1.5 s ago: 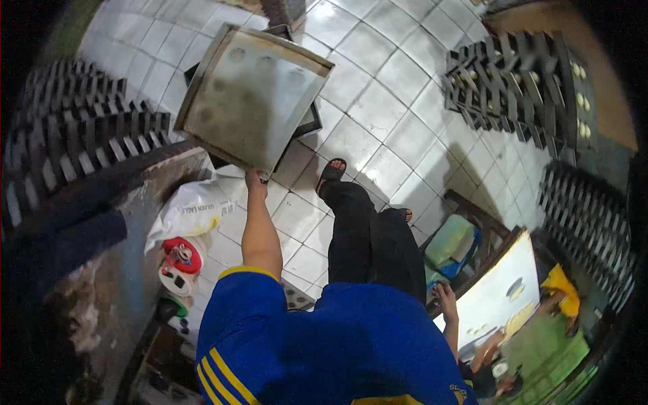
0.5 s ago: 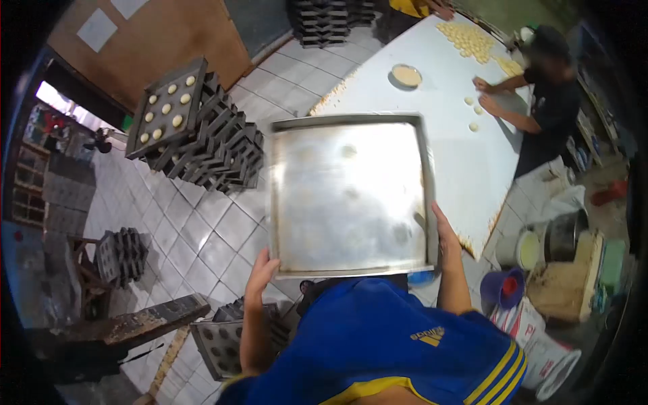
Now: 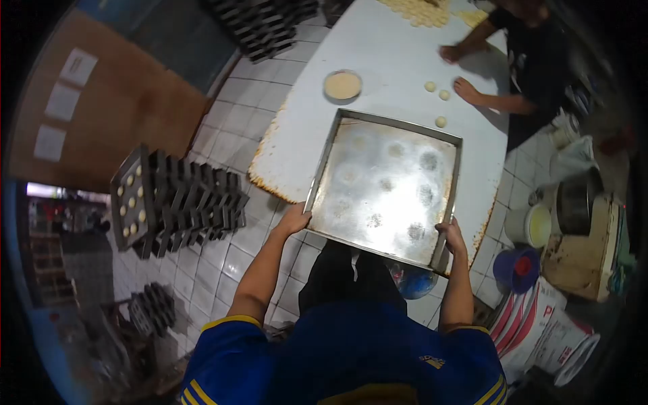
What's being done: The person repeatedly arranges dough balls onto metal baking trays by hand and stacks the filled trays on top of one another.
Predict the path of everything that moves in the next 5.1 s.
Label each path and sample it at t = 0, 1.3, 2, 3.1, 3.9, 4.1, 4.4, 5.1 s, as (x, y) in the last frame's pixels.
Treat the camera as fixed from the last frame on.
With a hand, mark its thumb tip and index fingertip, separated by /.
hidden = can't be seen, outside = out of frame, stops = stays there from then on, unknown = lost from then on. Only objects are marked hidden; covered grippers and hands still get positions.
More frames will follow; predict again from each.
round dough ball: (440, 122) (438, 114) hidden (402, 156) stops
round dough ball: hidden hidden (434, 87) hidden hidden hidden hidden (359, 164)
round dough ball: hidden hidden (442, 102) (449, 119) hidden hidden hidden (390, 187)
left hand: (309, 216)/(307, 213) (417, 78)/(420, 74) (373, 143)/(378, 128) (422, 106)/(430, 101) (362, 165)/(371, 156) (365, 168)/(372, 153) (365, 174)/(370, 158) (372, 143)/(370, 142)
right hand: (437, 226)/(441, 216) (433, 112)/(436, 109) (390, 155)/(394, 137) (440, 126)/(442, 122) (393, 182)/(386, 173) (387, 184)/(383, 170) (383, 188)/(380, 173) (422, 78)/(433, 70)

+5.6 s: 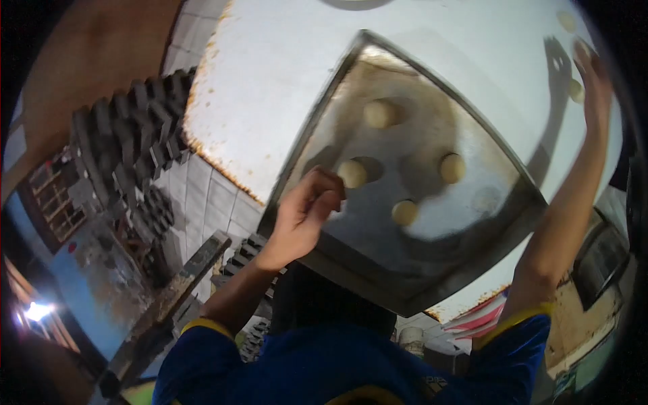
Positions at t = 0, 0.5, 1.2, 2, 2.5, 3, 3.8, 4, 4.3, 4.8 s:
round dough ball: (545, 141) (485, 229) (482, 203) stops
round dough ball: hidden hidden (530, 127) (560, 82) (302, 253) (311, 233) (319, 216) stops
round dough ball: hidden hidden hidden hidden hidden (355, 239) (564, 112) (559, 115) (359, 256) (350, 246)
left hand: (330, 198)/(335, 202) (298, 179)/(303, 196) (252, 145)/(327, 120) (236, 149)/(247, 152) (253, 149)/(248, 145) (246, 169)/(241, 168) (259, 148)/(254, 144) (259, 150)/(254, 145) (253, 161)/(249, 161) (250, 165)/(244, 166)
right hand: (576, 52)/(578, 47) (480, 229)/(494, 221) (478, 204)/(504, 186) (548, 76)/(569, 75) (336, 243)/(330, 222) (294, 248)/(291, 215) (547, 106)/(567, 107) (556, 110)/(560, 102) (349, 265)/(347, 248) (332, 263)/(343, 229)

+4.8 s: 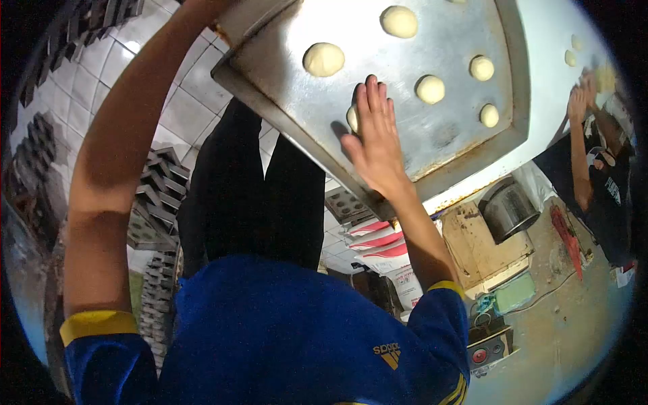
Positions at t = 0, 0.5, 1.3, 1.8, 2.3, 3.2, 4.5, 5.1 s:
square metal baking tray: (400, 76) (400, 76) (400, 76) (400, 76) (400, 76) (400, 76) (400, 76) (317, 123)
round dough ball: (354, 118) (367, 123) stops
round dough ball: (570, 59) (570, 60) (413, 176) (390, 165) (398, 169) stops
round dough ball: hidden hidden hidden hidden hidden (580, 67) (398, 95) (398, 95)
left hand: outside outside outside outside outside outside (338, 181)/(326, 160) (238, 261)/(234, 229)
right hand: (341, 136)/(368, 86) (565, 51)/(563, 58) (410, 179)/(420, 164) (372, 163)/(415, 145) (533, 171)/(527, 146) (589, 59)/(590, 58) (519, 227)/(525, 190) (448, 297)/(453, 263)

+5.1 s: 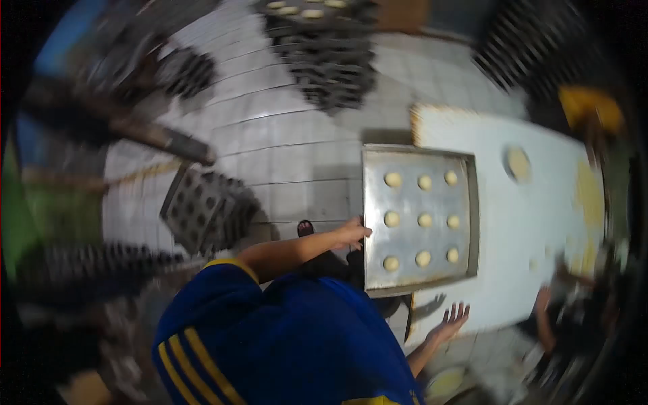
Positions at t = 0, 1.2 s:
square metal baking tray: (420, 219) (202, 111)
left hand: (371, 234)/(369, 227) (185, 162)/(194, 156)
right hand: (469, 316)/(468, 306) (387, 206)/(379, 212)

